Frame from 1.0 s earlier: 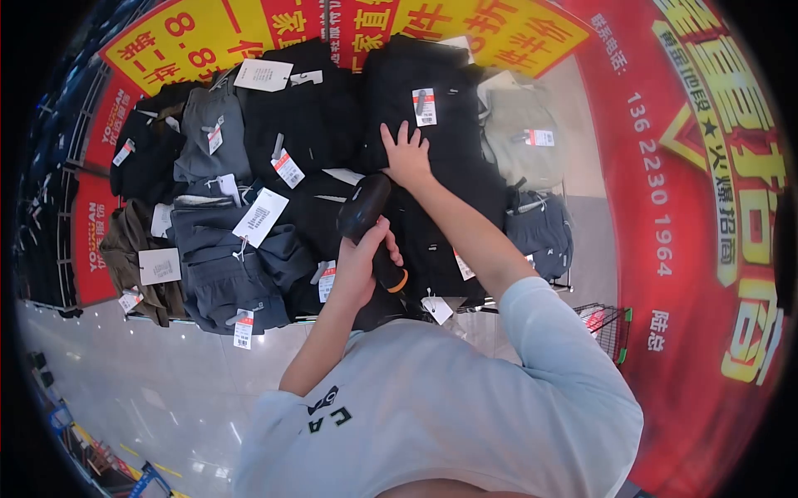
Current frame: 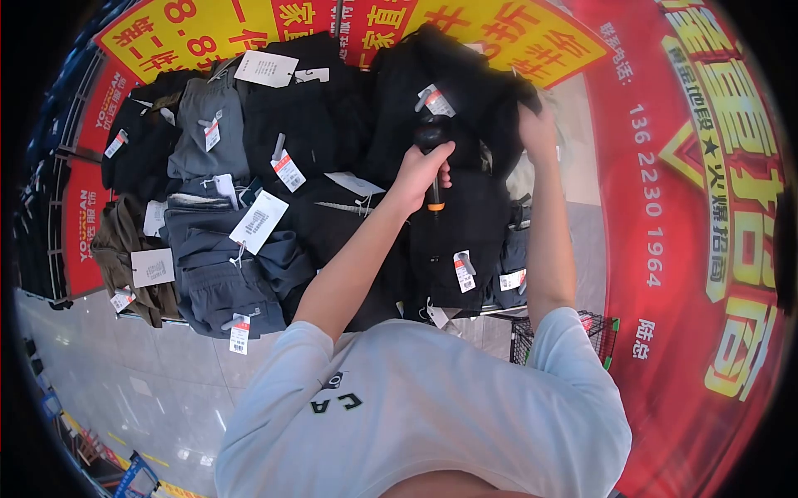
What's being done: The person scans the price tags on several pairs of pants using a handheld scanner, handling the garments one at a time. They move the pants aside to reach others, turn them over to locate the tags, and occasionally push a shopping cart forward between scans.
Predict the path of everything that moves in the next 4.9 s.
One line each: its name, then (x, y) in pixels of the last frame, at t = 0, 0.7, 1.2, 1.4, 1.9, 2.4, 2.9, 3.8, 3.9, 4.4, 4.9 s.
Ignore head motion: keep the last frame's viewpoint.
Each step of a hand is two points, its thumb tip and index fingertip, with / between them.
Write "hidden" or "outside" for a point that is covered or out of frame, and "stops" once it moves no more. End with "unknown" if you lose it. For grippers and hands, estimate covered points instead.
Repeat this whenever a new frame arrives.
black handheld barcode scanner: (433, 156) (439, 154) (420, 265) (457, 294) (549, 358) (559, 378) (573, 351) (588, 308) (591, 311) (590, 327) (579, 335)
shopping cart with green trim: (580, 339) (580, 339) (580, 339) (580, 339) (580, 394) (590, 389) (604, 364) (623, 307) (624, 303) (622, 276) (616, 247)
left hand: (452, 145)/(446, 154) (452, 139)/(448, 148) (432, 255)/(433, 255) (470, 288)/(469, 288) (555, 359)/(552, 355) (566, 377)/(561, 374) (579, 351)/(574, 348) (593, 306)/(588, 306) (596, 309)/(592, 308) (595, 323)/(590, 322) (584, 330)/(580, 330)
right hand: (521, 96)/(516, 86) (512, 105)/(509, 89) (465, 209)/(478, 177) (571, 307)/(572, 301) (553, 407)/(542, 409) (570, 389)/(560, 391) (581, 375)/(573, 377) (608, 332)/(601, 332) (609, 329)/(603, 330) (616, 316)/(610, 317) (620, 295)/(615, 298)

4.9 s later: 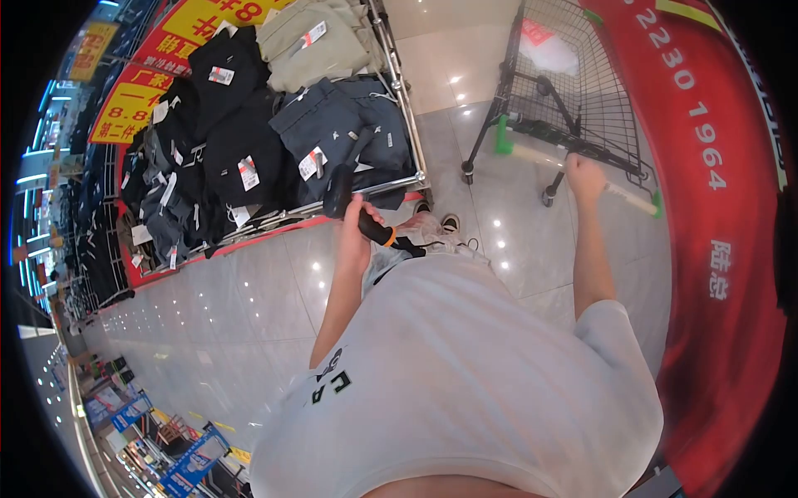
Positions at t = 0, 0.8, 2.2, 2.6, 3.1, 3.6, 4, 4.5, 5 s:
black handheld barcode scanner: (350, 205) (271, 214) (282, 206) (290, 207) (295, 208) (368, 205) (391, 197) (420, 167) (455, 106)
shopping cart with green trim: (567, 93) (521, 54) (521, 54) (521, 54) (521, 54) (521, 54) (529, 50) (526, 41) (525, 28)
left hand: (358, 196)/(362, 200) (273, 204)/(279, 207) (293, 212)/(296, 215) (302, 214)/(304, 216) (303, 200)/(307, 202) (380, 199)/(381, 202) (403, 190)/(404, 195) (432, 161)/(431, 167) (470, 103)/(470, 107)
right hand: (573, 155)/(574, 165) (305, 177)/(325, 184) (316, 168)/(318, 171) (317, 166)/(318, 169) (381, 180)/(384, 179) (530, 112)/(545, 95) (524, 105)/(537, 94) (526, 85)/(537, 78) (526, 60)/(535, 54)

